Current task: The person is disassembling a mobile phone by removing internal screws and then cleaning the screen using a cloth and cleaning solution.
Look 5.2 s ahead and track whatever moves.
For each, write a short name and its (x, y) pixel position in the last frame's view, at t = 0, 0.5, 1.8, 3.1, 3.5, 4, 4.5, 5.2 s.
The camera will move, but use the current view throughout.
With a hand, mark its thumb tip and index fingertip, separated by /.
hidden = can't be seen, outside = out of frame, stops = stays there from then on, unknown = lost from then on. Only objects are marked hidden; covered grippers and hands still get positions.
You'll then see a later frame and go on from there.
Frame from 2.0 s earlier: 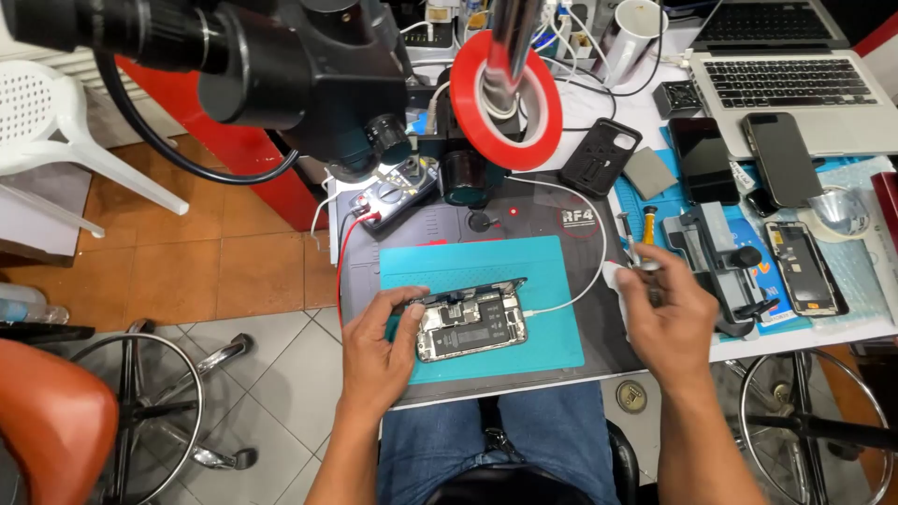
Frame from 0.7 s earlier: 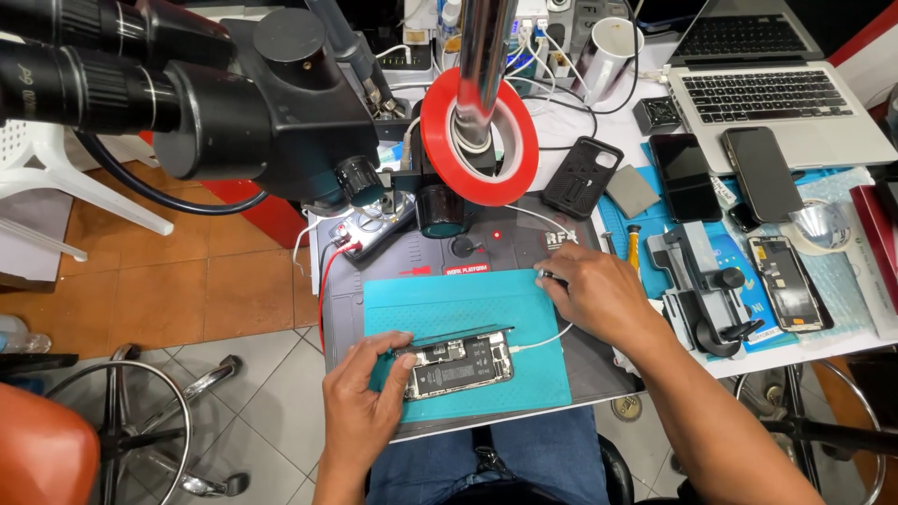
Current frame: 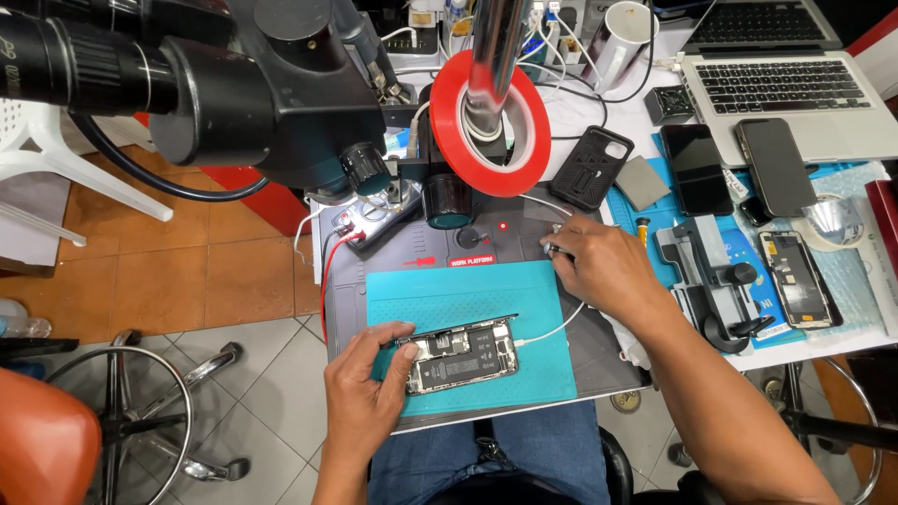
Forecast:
silver precision screwdriver: (564, 250) (578, 235) (564, 238) (498, 399) (501, 399) (505, 387) (501, 398) (502, 376)
right hand: (561, 254)/(546, 242) (569, 240)/(567, 224) (562, 233)/(571, 228) (478, 379)/(475, 365) (477, 400)/(476, 360) (475, 411)/(474, 355) (466, 434)/(468, 356) (475, 425)/(470, 345)

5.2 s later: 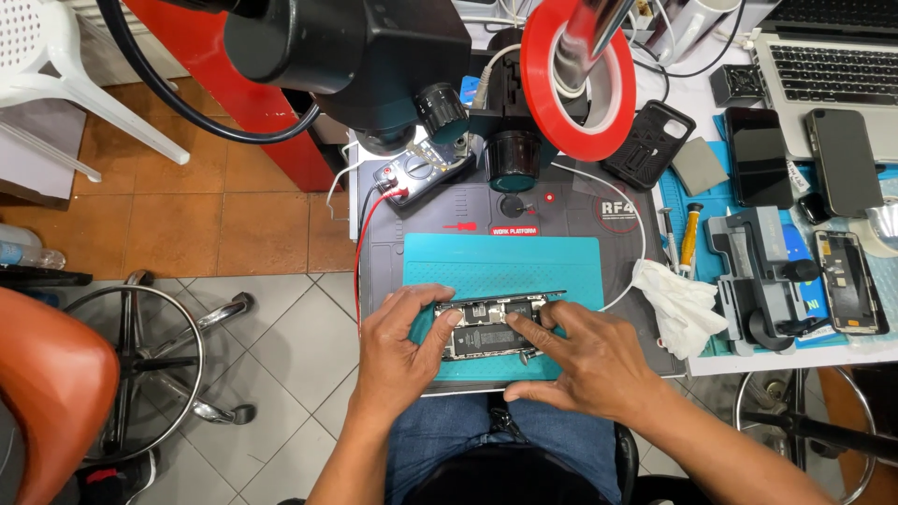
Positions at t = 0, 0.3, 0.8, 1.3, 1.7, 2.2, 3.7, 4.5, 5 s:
silver precision screwdriver: (539, 352) (534, 352) (526, 363) (534, 364) (531, 360) (548, 366) (581, 358) (623, 202) (623, 215)
left hand: (456, 314)/(451, 294) (457, 314)/(450, 295) (457, 315)/(451, 296) (458, 315)/(450, 296) (456, 315)/(449, 296) (455, 312)/(451, 298) (458, 315)/(452, 297) (437, 306)/(451, 291) (435, 314)/(461, 324)
right hand: (506, 398)/(510, 318) (499, 398)/(508, 312) (488, 394)/(504, 313) (494, 394)/(510, 318) (495, 400)/(503, 314) (523, 333)/(513, 324) (566, 339)/(553, 329) (614, 209)/(625, 189) (616, 220)/(632, 199)

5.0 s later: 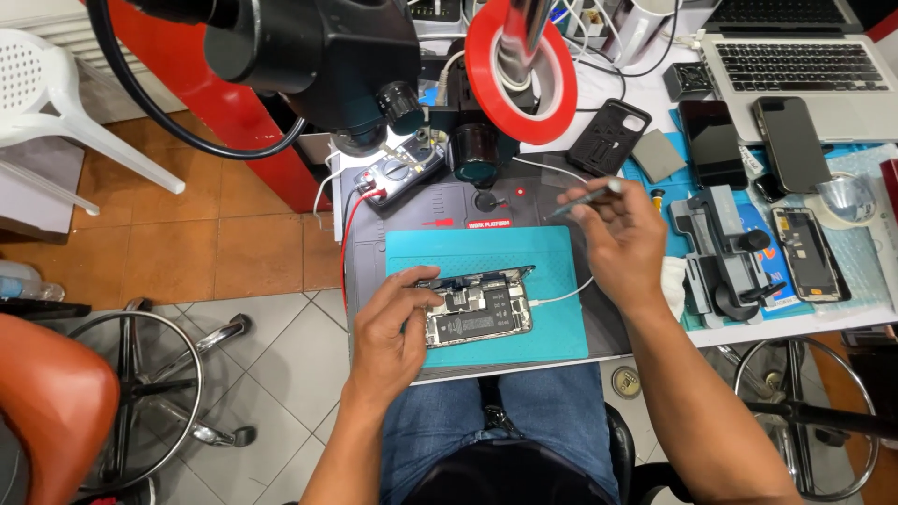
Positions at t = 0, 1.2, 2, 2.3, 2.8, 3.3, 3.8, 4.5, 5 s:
silver precision screwdriver: (584, 199) (508, 300) (510, 300) (514, 300) (538, 290) (530, 290) (525, 291) stops
left hand: (415, 301)/(439, 309) (450, 312)/(448, 306) (449, 313)/(447, 309) (447, 311)/(445, 309) (436, 302)/(440, 303) stops
right hand: (578, 205)/(590, 183) (500, 307)/(535, 283) (501, 308)/(535, 284) (505, 307)/(541, 280) (536, 297)/(571, 261) (527, 296)/(550, 259) (521, 298)/(538, 262) (519, 297)/(531, 263) (516, 297)/(530, 263)

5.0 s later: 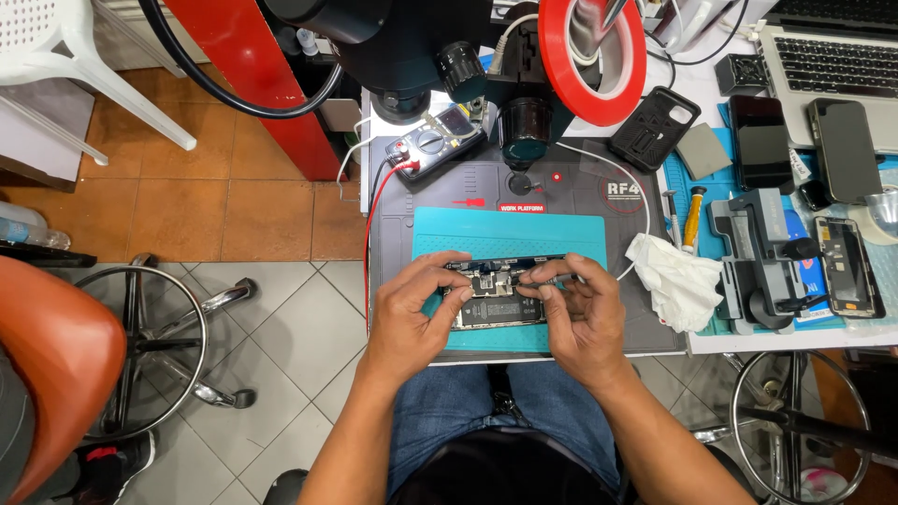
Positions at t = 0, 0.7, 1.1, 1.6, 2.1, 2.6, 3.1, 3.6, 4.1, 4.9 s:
silver precision screwdriver: (557, 282) (531, 281) (534, 283) (532, 283) (533, 285) (543, 290) (535, 302) (535, 301) (536, 301) (572, 298)
right hand: (549, 287)/(570, 254) (529, 288)/(532, 259) (531, 285)/(531, 259) (526, 283)/(529, 260) (527, 287)/(526, 265) (531, 293)/(550, 270) (536, 309)/(568, 280) (536, 308)/(566, 279) (537, 308)/(566, 280) (567, 305)/(612, 275)

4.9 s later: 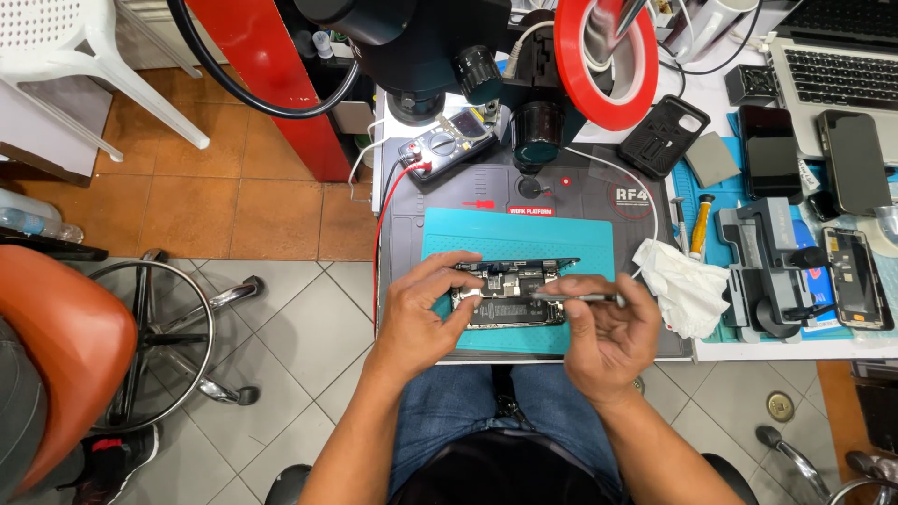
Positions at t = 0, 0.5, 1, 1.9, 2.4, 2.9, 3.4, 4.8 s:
silver precision screwdriver: (579, 297) (560, 290) (544, 290) (536, 284) (540, 286) (551, 295) (693, 296) (581, 212)
left hand: (476, 296)/(484, 286) (457, 293)/(482, 285) (457, 293)/(482, 285) (456, 292)/(482, 284) (464, 289)/(471, 286) (470, 280)/(470, 259) (487, 311)/(475, 295) (486, 337)/(491, 265)
right hand: (574, 305)/(620, 275) (556, 297)/(576, 267) (534, 294)/(552, 271) (533, 293)/(536, 270) (535, 290)/(533, 264) (524, 290)/(542, 273) (706, 285)/(761, 259) (588, 230)/(579, 211)

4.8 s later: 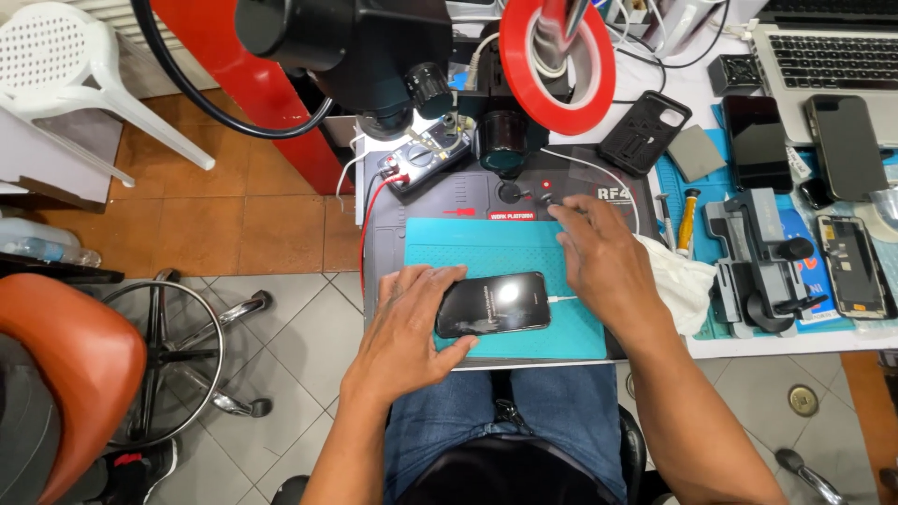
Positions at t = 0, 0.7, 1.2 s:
silver precision screwdriver: (556, 215) (542, 231) (542, 231)
right hand: (563, 232)/(553, 214) (507, 341)/(520, 270) (517, 335)/(521, 274)

